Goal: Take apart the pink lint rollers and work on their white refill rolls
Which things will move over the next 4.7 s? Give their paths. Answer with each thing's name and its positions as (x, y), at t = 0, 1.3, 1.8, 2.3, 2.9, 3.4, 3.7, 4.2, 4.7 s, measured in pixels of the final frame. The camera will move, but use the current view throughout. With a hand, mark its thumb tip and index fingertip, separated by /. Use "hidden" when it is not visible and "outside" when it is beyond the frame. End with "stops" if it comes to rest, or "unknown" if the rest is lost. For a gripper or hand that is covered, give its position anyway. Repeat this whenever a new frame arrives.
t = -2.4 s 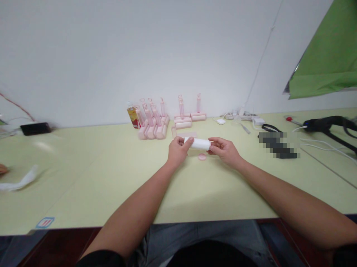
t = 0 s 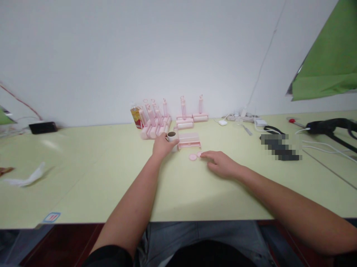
pink round end cap: (193, 156) hidden hidden hidden hidden hidden hidden hidden (186, 151)
pink round end cap: (200, 155) (194, 151) stops
pink lint roller head frame: (185, 125) (185, 125) (194, 124) (204, 123) (200, 145) (204, 154) (207, 159) (210, 157) (224, 134)
translucent pink roller handle: (184, 111) (184, 111) (195, 108) (208, 105) (215, 133) (216, 146) (217, 154) (217, 156) (232, 141)
translucent roller cover: (185, 127) (185, 127) (193, 126) (202, 126) (194, 147) (197, 153) (200, 157) (202, 155) (217, 119)
white refill roll: hidden hidden hidden hidden (195, 147) (199, 154) (201, 158) (203, 156) (220, 132)
left hand: (178, 141)/(170, 139) (208, 167)/(204, 164) (202, 160)/(197, 159) (201, 155)/(200, 152) (202, 145)/(198, 139) unknown
right hand: (211, 165)/(199, 158) (177, 130)/(179, 119) unknown

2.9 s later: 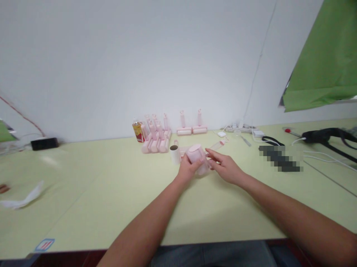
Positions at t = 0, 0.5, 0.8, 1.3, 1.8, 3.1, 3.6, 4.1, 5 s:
pink lint roller head frame: (202, 158) (207, 167) (210, 172) (212, 170) (225, 146) (241, 132) (238, 134) (220, 148) (212, 186)
translucent pink roller handle: (216, 146) (219, 159) (220, 168) (219, 170) (233, 153) (245, 139) (243, 140) (228, 152) (232, 207)
translucent roller cover: (196, 160) (200, 167) (202, 171) (204, 169) (217, 133) (219, 146) (216, 148) stops
white refill roll: (198, 160) (201, 167) (204, 171) (206, 169) (221, 144) (238, 127) (235, 129) (216, 145) (208, 176)
right hand: (210, 161)/(205, 149) (215, 164)/(212, 152) (211, 175)/(205, 156) (219, 174)/(212, 167) (227, 153)/(226, 152) (240, 139)/(241, 138) (237, 141)/(238, 140) (224, 156)/(226, 155) (216, 169)/(213, 166)

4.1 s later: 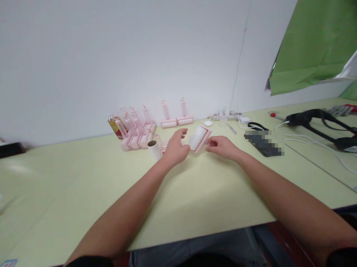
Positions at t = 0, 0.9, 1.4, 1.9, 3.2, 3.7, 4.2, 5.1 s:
pink lint roller head frame: (204, 140) (192, 183) (189, 182) (194, 181) stops
translucent pink roller handle: (211, 145) (211, 204) (204, 207) (213, 199) stops
white refill roll: (198, 138) (189, 173) (188, 173) (180, 167) (185, 153) (185, 152) (179, 148) (183, 147)
pink round end cap: hidden hidden hidden hidden (199, 157) (200, 150) (205, 151) (202, 157)
pink round end cap: hidden hidden hidden hidden (172, 150) (170, 153) (164, 151) hidden
left hand: (187, 146)/(188, 130) (200, 171)/(196, 159) (197, 174)/(196, 163) (187, 158)/(188, 154) (182, 150)/(174, 148) (180, 149)/(170, 149) (172, 144)/(164, 148) (174, 143)/(181, 146)
right hand: (207, 149)/(209, 148) (196, 165)/(194, 162) (198, 170)/(199, 162) (199, 168)/(200, 162) (198, 159)/(191, 154) (199, 153)/(195, 147) (203, 154)/(205, 154) (201, 155)/(200, 152)

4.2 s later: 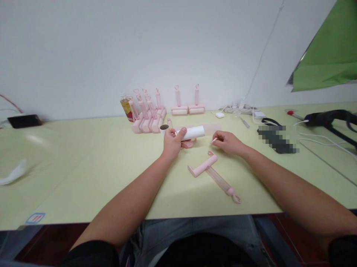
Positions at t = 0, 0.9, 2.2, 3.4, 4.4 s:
white refill roll: (191, 133) (196, 132) (193, 127) (205, 138) (230, 123)
pink round end cap: (176, 134) hidden (197, 143) hidden (211, 145)
left hand: (186, 128)/(176, 132) (187, 127)/(192, 131) (192, 129)/(193, 134) (207, 144)/(203, 141) (205, 144)/(202, 147)
right hand: (213, 143)/(215, 142) (211, 143)/(210, 140) (201, 145)/(202, 146) (211, 142)/(209, 140) (228, 126)/(231, 125)

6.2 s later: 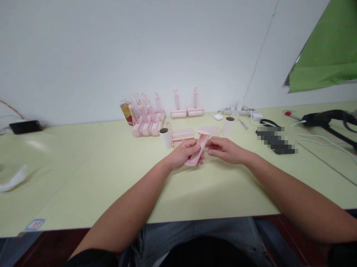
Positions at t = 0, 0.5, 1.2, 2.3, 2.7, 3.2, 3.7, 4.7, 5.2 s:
pink lint roller head frame: (198, 150) (198, 151) (202, 151) (198, 148) (202, 149) (214, 133) (215, 135) (211, 135) (209, 138)
translucent pink roller handle: (214, 149) (213, 150) (215, 150) (215, 146) (217, 145) (245, 119) (230, 126) (227, 132) (226, 135)
left hand: (202, 147)/(204, 148) (203, 150)/(205, 149) (207, 151)/(208, 150) (202, 147)/(208, 145) (202, 148)/(206, 146) (212, 135)/(209, 137) (214, 135)/(212, 133) (209, 134)/(208, 132) (204, 138)/(205, 127)
right hand: (208, 155)/(204, 150) (208, 155)/(206, 153) (208, 156)/(208, 152) (208, 152)/(206, 146) (210, 150)/(209, 145) (236, 117)/(237, 120) (225, 126)/(228, 130) unknown

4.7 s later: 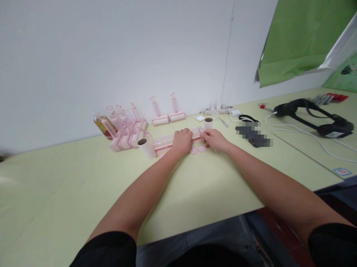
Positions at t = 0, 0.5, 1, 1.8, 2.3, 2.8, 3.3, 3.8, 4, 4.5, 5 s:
translucent pink roller handle: (208, 135) (207, 138) (203, 147) (196, 159) (197, 162) (196, 163) (197, 154) (208, 144) (207, 144) (210, 142) (211, 138)
left hand: (191, 139)/(191, 137) (186, 144)/(186, 133) (188, 161)/(190, 149) (182, 163)/(180, 158) (189, 165)/(183, 163) (190, 167)/(184, 166) (187, 162)/(183, 154) (180, 157)/(176, 154) (179, 157)/(176, 154) (179, 157)/(176, 155) (176, 157)/(174, 153)

